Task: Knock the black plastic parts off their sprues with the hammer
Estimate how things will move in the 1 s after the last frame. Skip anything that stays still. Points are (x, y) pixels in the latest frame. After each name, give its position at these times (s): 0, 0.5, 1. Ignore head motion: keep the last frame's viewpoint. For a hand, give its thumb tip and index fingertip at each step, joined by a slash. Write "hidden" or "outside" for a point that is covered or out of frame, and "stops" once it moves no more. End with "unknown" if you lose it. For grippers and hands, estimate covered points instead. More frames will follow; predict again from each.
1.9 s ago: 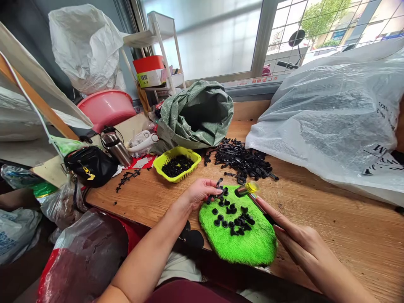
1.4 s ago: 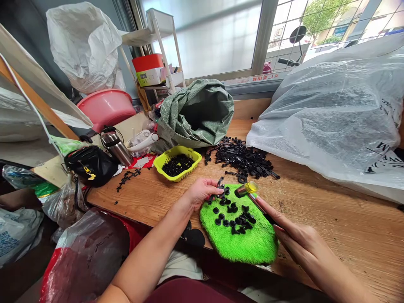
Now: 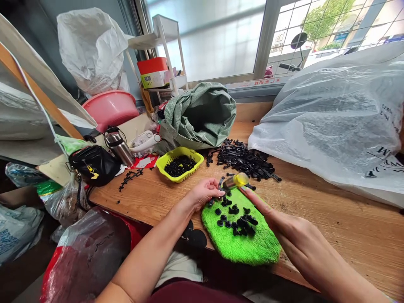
small hammer with yellow tip: (254, 200) (259, 199) (267, 210)
right hand: (269, 221)/(242, 195) (268, 217)/(244, 191) (278, 221)/(259, 192)

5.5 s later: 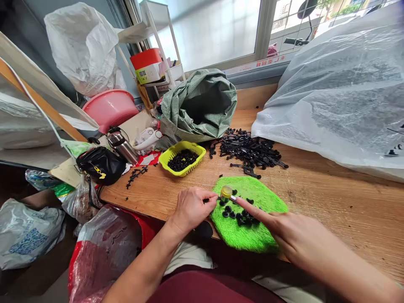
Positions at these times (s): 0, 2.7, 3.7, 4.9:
small hammer with yellow tip: hidden (346, 219) (351, 233) (284, 196)
black plastic sprue with parts: (215, 199) (215, 166) (216, 180) (216, 176)
left hand: (215, 198)/(217, 201) (219, 173)/(216, 171) (221, 175)/(216, 180) (224, 175)/(215, 180)

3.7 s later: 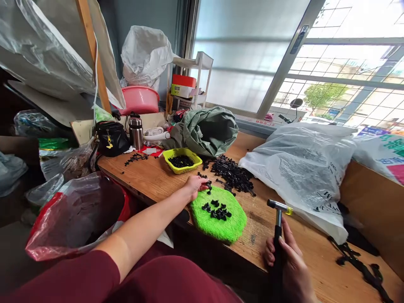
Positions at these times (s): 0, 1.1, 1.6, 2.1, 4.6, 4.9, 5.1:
small hammer with yellow tip: (278, 236) (248, 201) (226, 195) (225, 193) hidden (262, 223) (264, 223)
black plastic sprue with parts: (205, 182) (206, 179) (205, 177) (207, 177) (105, 194) hidden hidden
left hand: (210, 180)/(206, 181) (211, 180)/(204, 181) (210, 180)/(205, 180) (210, 181)/(205, 180) (106, 203)/(103, 203) (129, 202)/(126, 204) (185, 181)/(182, 184)
right hand: (278, 235)/(281, 216) (247, 209)/(244, 191) (232, 203)/(223, 188) (233, 200)/(224, 187) unknown

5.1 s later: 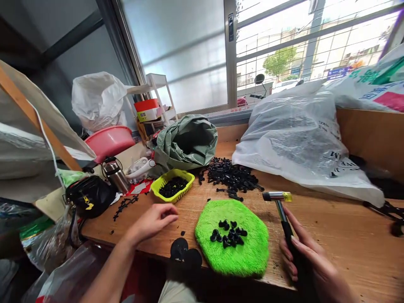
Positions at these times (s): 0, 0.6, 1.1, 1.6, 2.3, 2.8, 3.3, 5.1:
black plastic sprue with parts: (201, 176) (207, 174) (201, 191) (201, 191) (201, 191) (201, 191) (201, 191) (200, 207)
small black plastic cap: hidden hidden hidden (222, 224) (211, 217) (211, 217) (211, 216) hidden
left hand: (179, 216)/(178, 219) (212, 185)/(209, 184) (210, 207)/(210, 209) (225, 221)/(228, 224) (209, 214)/(213, 217) (222, 211)/(222, 213) (210, 205)/(211, 207) (205, 209)/(200, 205)

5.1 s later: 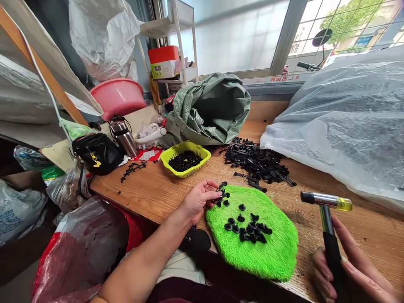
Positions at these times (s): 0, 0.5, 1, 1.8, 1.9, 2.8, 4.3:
small hammer with yellow tip: hidden hidden hidden hidden (254, 209) (325, 245) (326, 263)
black plastic sprue with parts: (220, 193) (218, 196) (219, 195) (218, 202) (222, 198) (242, 197) (210, 228)
left hand: (224, 195)/(216, 189) (224, 197)/(216, 191) (224, 199)/(216, 192) (228, 201)/(217, 194) (229, 202)/(217, 195) (249, 197)/(235, 188) (218, 220)/(221, 218)

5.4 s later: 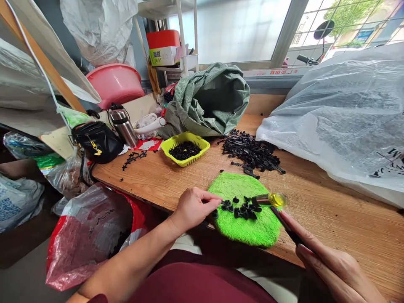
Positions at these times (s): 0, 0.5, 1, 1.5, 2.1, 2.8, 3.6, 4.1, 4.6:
small hammer with yellow tip: (290, 231) (265, 215) (252, 216) (285, 218) (294, 216) (293, 216) (292, 216) (280, 212) (265, 207)
black plastic sprue with parts: (215, 207) (215, 203) (214, 204) (207, 191) (223, 182) stops
left hand: (218, 200)/(221, 200) (217, 201)/(221, 203) (217, 201)/(219, 208) (212, 186)/(215, 192) (229, 184)/(222, 182) stops
right hand: (300, 244)/(281, 210) (279, 231)/(254, 200) (278, 233)/(247, 204) (295, 232)/(272, 199) (299, 220)/(290, 195) stops

